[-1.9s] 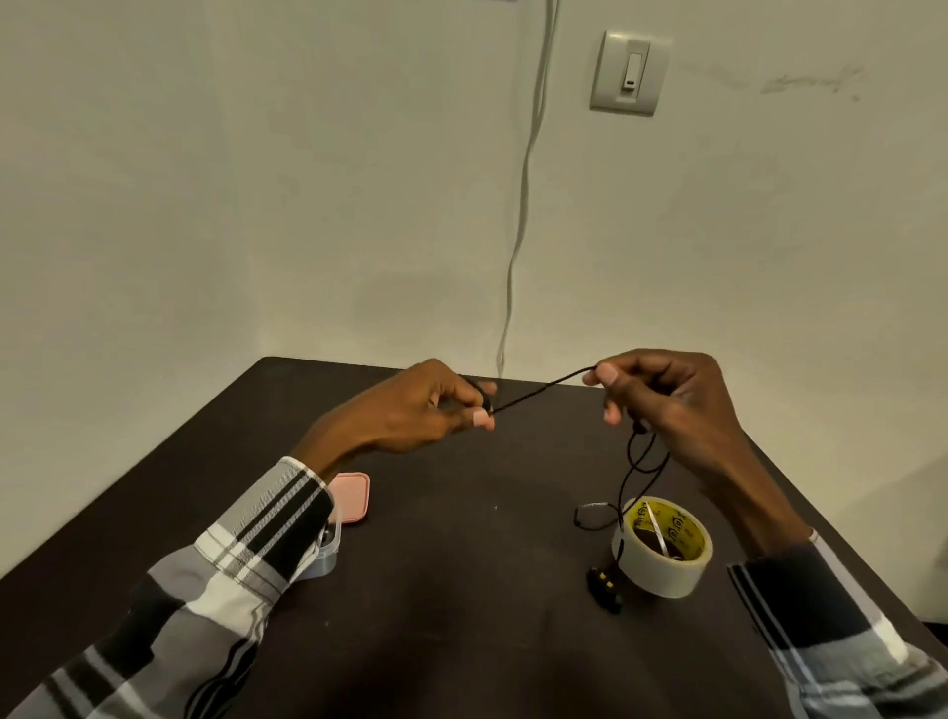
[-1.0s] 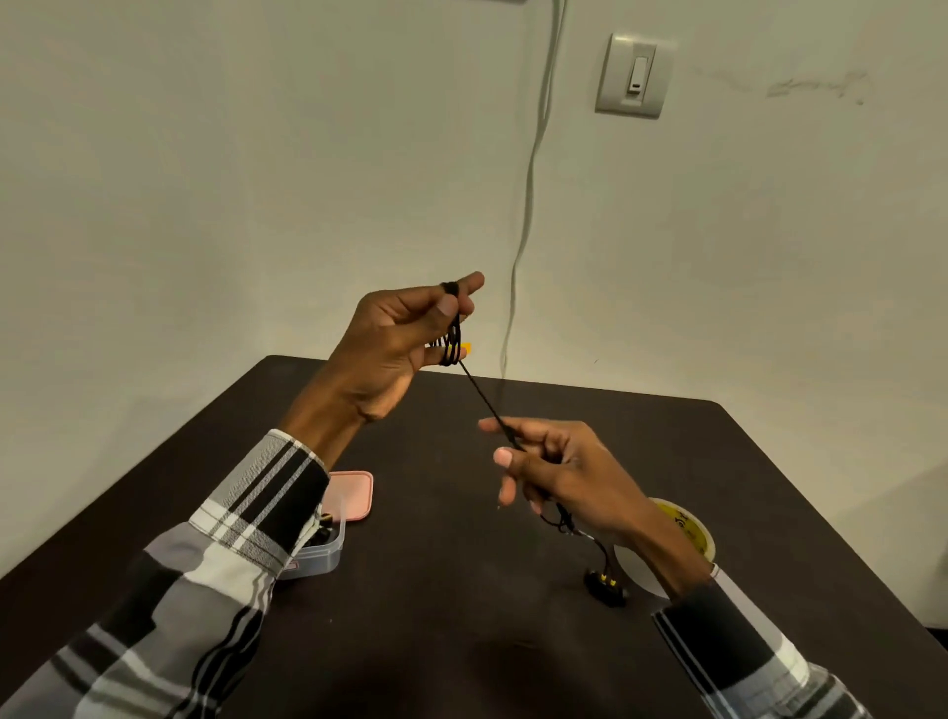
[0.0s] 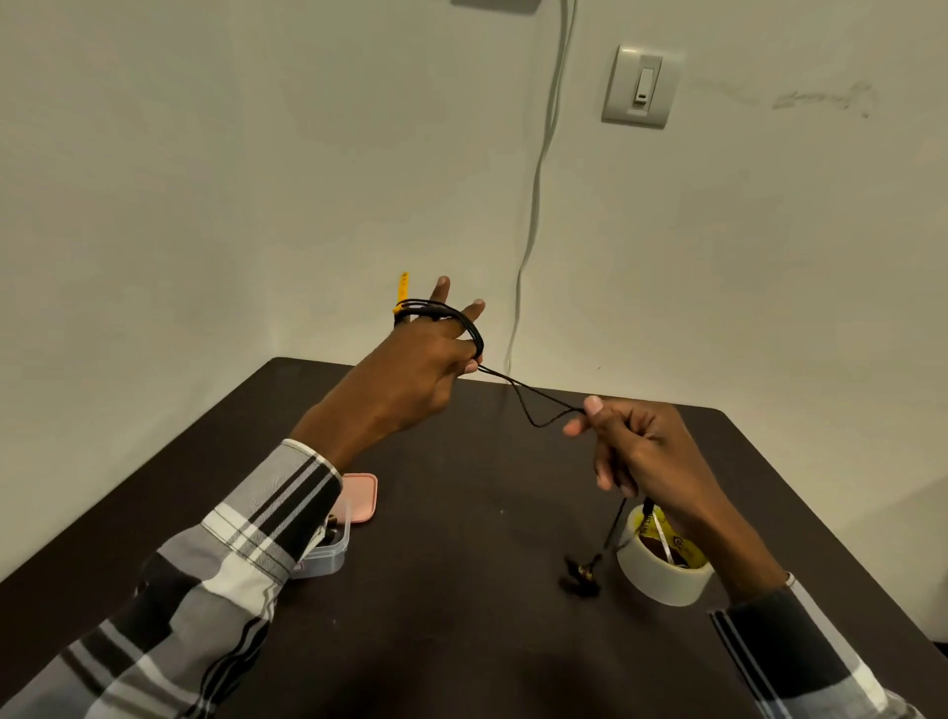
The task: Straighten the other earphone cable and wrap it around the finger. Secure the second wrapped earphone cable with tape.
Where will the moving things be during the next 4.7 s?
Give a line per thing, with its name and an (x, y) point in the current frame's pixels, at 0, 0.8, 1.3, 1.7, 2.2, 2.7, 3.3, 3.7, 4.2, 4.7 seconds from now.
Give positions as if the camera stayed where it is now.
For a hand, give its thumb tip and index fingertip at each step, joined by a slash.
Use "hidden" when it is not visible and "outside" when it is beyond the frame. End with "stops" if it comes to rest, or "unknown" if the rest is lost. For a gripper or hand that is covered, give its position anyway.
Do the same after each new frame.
black earphones with orange strap: (444, 316) (420, 344) (451, 465) (443, 351) (475, 370) (516, 478) (477, 439) (485, 448) (484, 455) (518, 474)
left hand: (462, 364)/(463, 371) (446, 393)/(438, 408) (459, 442)/(464, 463) (437, 315)/(450, 321) (482, 379)/(500, 388) (518, 473)/(537, 487) (478, 402)/(495, 410) (475, 395)/(491, 416) (472, 389)/(487, 423) (511, 428)/(514, 458)
right hand: (593, 395)/(570, 432) (627, 361)/(607, 385) (573, 364)/(565, 385) (508, 446)/(486, 443) (532, 483)/(518, 488) (552, 427)/(543, 419) (506, 452)/(500, 447) (507, 457)/(499, 460) (520, 464)/(504, 461) (672, 475)/(672, 480)

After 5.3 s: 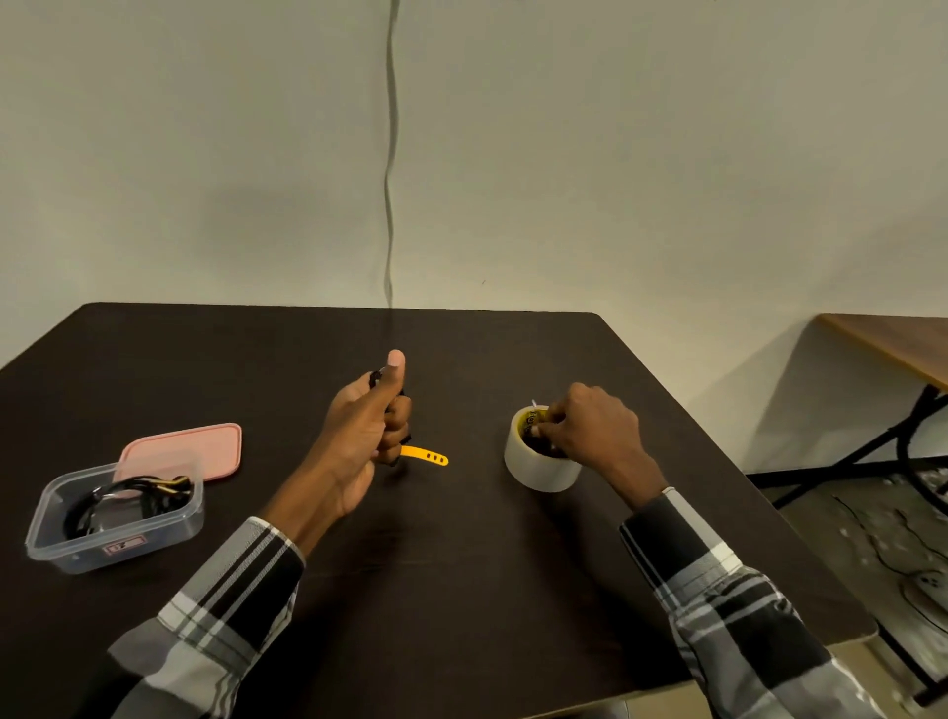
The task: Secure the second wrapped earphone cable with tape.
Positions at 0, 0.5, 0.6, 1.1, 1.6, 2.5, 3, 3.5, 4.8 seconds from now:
black earphones with orange strap: (388, 415) (438, 367) (441, 363) (421, 344) (398, 374) (363, 381) (357, 370) (367, 346) (412, 325)
roll of clear tape: (541, 451) (541, 451) (541, 451) (541, 451) (537, 448) (442, 413) (442, 417) (450, 439) (454, 450)
small metal scissors: (539, 415) (500, 424) (500, 427) (496, 402) (519, 438) (500, 413) (499, 414) (503, 422) (513, 391)
left hand: (403, 352)/(383, 395) (498, 378)/(442, 359) (496, 382)/(444, 360) (484, 358)/(428, 340) (442, 346)/(402, 365) (416, 360)/(374, 377) (403, 392)/(365, 368) (398, 368)/(370, 345) (451, 366)/(412, 321)
right hand: (533, 420)/(547, 417) (484, 400)/(486, 410) (482, 405)/(488, 418) (501, 427)/(477, 414) (526, 466)/(525, 448) (483, 442)/(476, 425) (483, 443)/(476, 431) (478, 447)/(471, 438) (513, 433)/(533, 399)

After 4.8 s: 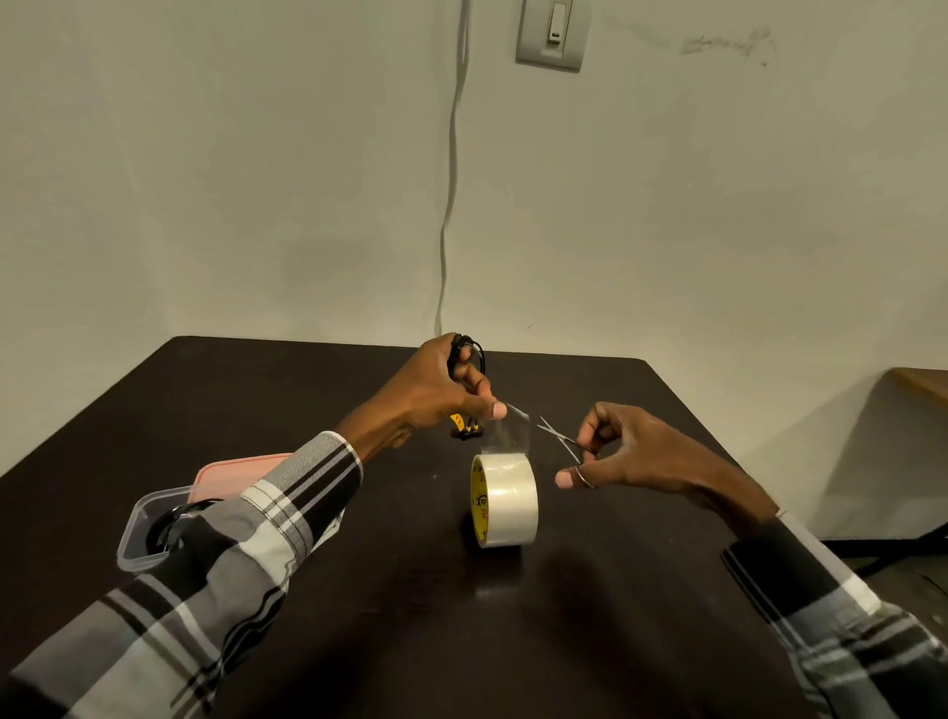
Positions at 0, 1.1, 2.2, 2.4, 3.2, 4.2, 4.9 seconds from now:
black earphones with orange strap: (465, 371) (473, 373) (475, 378) (474, 377) (478, 378) (479, 387) (474, 386)
small metal scissors: (561, 440) (546, 432) (540, 433) (542, 435) (539, 440) (539, 450) (540, 459)
left hand: (501, 411)/(466, 367) (507, 413)/(473, 368) (509, 413)/(475, 369) (509, 413)/(474, 369) (514, 415)/(476, 371) stops
right hand: (560, 482)/(580, 448) (551, 461)/(563, 429) (552, 469)/(564, 433) (559, 469)/(568, 437) (548, 476)/(552, 439) (545, 478)/(549, 449) (540, 485)/(545, 462)

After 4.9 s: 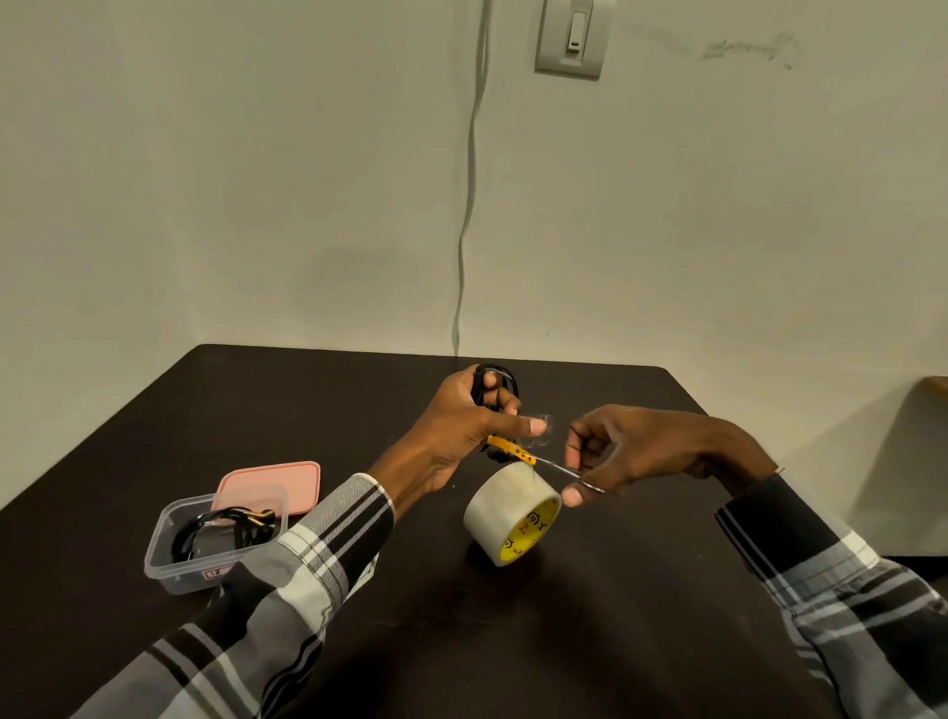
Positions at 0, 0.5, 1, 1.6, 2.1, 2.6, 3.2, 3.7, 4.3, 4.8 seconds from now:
black earphones with orange strap: (496, 396) (483, 392) (490, 396) (486, 398) (486, 395) (444, 440) (445, 437) (444, 436) (440, 444) (455, 447)
roll of clear tape: (512, 513) (493, 505) (496, 513) (491, 518) (488, 529) (504, 512) (519, 506) (536, 516) (580, 545) (580, 545)
small metal scissors: (563, 470) (563, 465) (551, 467) (546, 459) (533, 466) (540, 455) (581, 425) (565, 450) (595, 473) (586, 505)
piece of clear tape: hidden hidden hidden hidden (531, 419) (482, 447) (483, 446) (481, 450) (480, 454) (502, 466)
left hand: (540, 432)/(495, 392) (530, 428)/(484, 388) (534, 433)/(490, 393) (529, 435)/(485, 394) (530, 422)/(483, 387) (514, 481)/(469, 437) (506, 472)/(468, 432) (507, 473)/(467, 432) (481, 452)/(457, 436) (490, 447)/(465, 440)
right hand: (564, 497)/(568, 473) (566, 492)/(572, 469) (552, 494)/(557, 464) (557, 493)/(554, 455) (547, 499)/(548, 466) (548, 485)/(545, 457) (583, 467)/(594, 440) (566, 486)/(568, 467) (588, 497)/(601, 480) (581, 531)/(595, 505)

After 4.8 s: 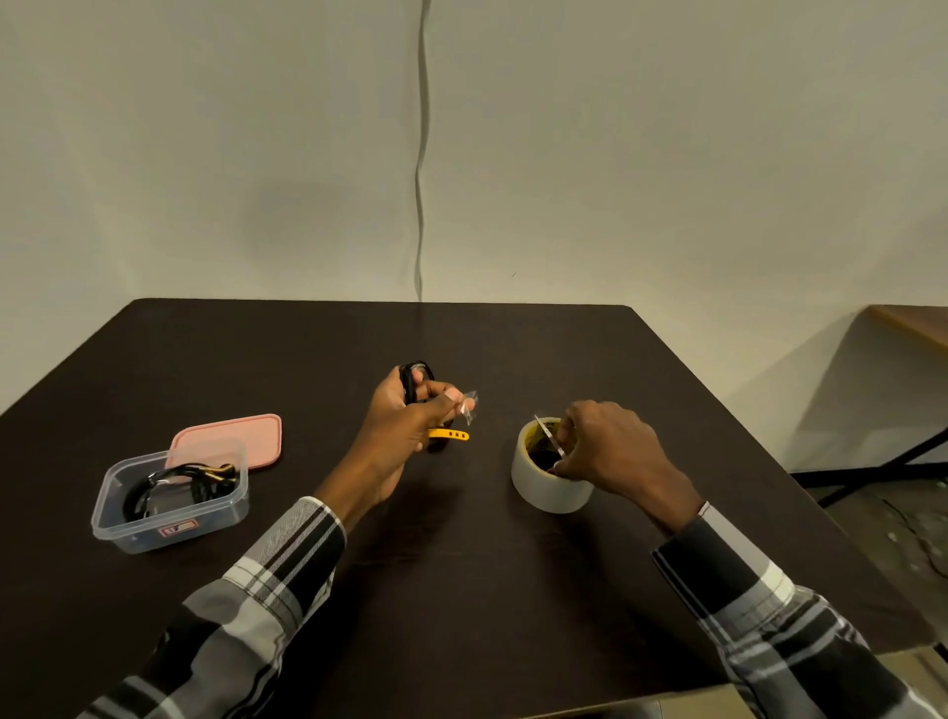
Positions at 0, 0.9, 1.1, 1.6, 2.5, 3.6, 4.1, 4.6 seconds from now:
black earphones with orange strap: (418, 390) (425, 386) (423, 387) (424, 385) (444, 381) (447, 345) (443, 345) (439, 344)
piece of clear tape: (467, 406) (475, 415) (476, 416) (493, 420) (483, 312) (476, 279) (467, 281) (501, 260)
left hand: (454, 388)/(427, 382) (457, 383)/(433, 379) (456, 386)/(433, 382) (453, 384)/(440, 380) (427, 302)/(416, 353) (396, 278)/(415, 338) (384, 280)/(410, 339) (381, 272)/(407, 332)
right hand: (548, 465)/(561, 440) (487, 403)/(487, 404) (487, 394)/(487, 392) (497, 401)/(495, 407) (488, 357)/(496, 321) (478, 319)/(475, 299) (460, 324)/(467, 302) (488, 301)/(503, 280)

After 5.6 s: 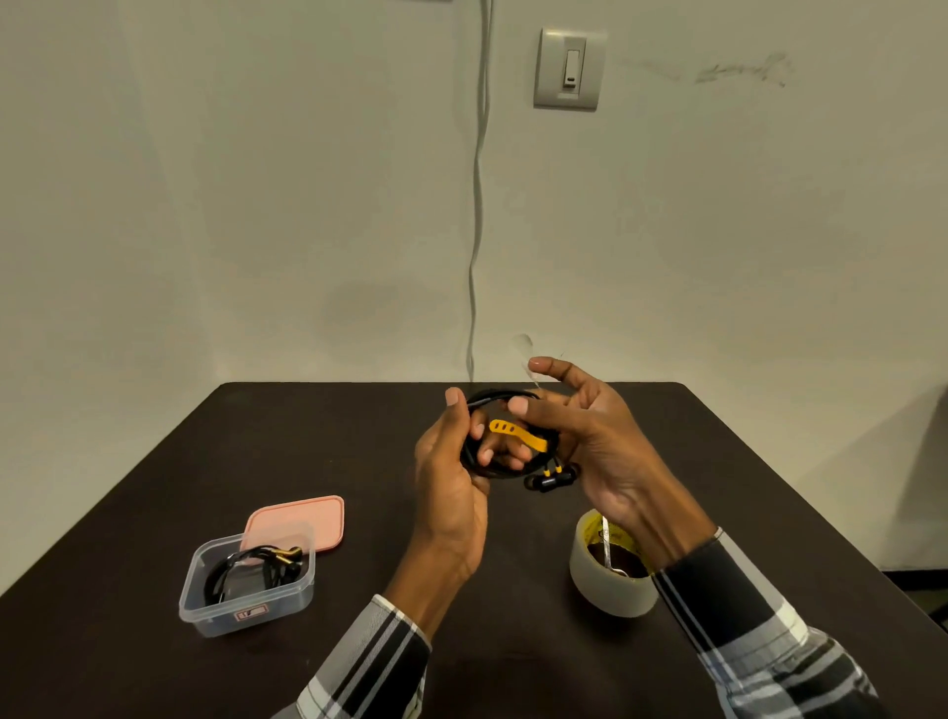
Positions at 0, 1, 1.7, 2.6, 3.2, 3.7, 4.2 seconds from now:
black earphones with orange strap: (510, 434) (535, 432) (516, 428) (503, 432) (513, 427) (513, 429) (528, 430)
piece of clear tape: (526, 356) (515, 346) (527, 356) (510, 395) (520, 384) (514, 387) (510, 380)
left hand: (457, 392)/(487, 438) (485, 379)/(512, 383) (496, 386)/(506, 397) (493, 391)/(501, 388) (501, 388)/(514, 381) (496, 392)/(510, 388) (497, 397)/(511, 389)
right hand: (511, 411)/(522, 365) (521, 408)/(530, 353) (527, 377)/(536, 354) (524, 399)/(532, 391) (518, 391)/(528, 379) (514, 388)/(543, 337) (521, 400)/(519, 383)

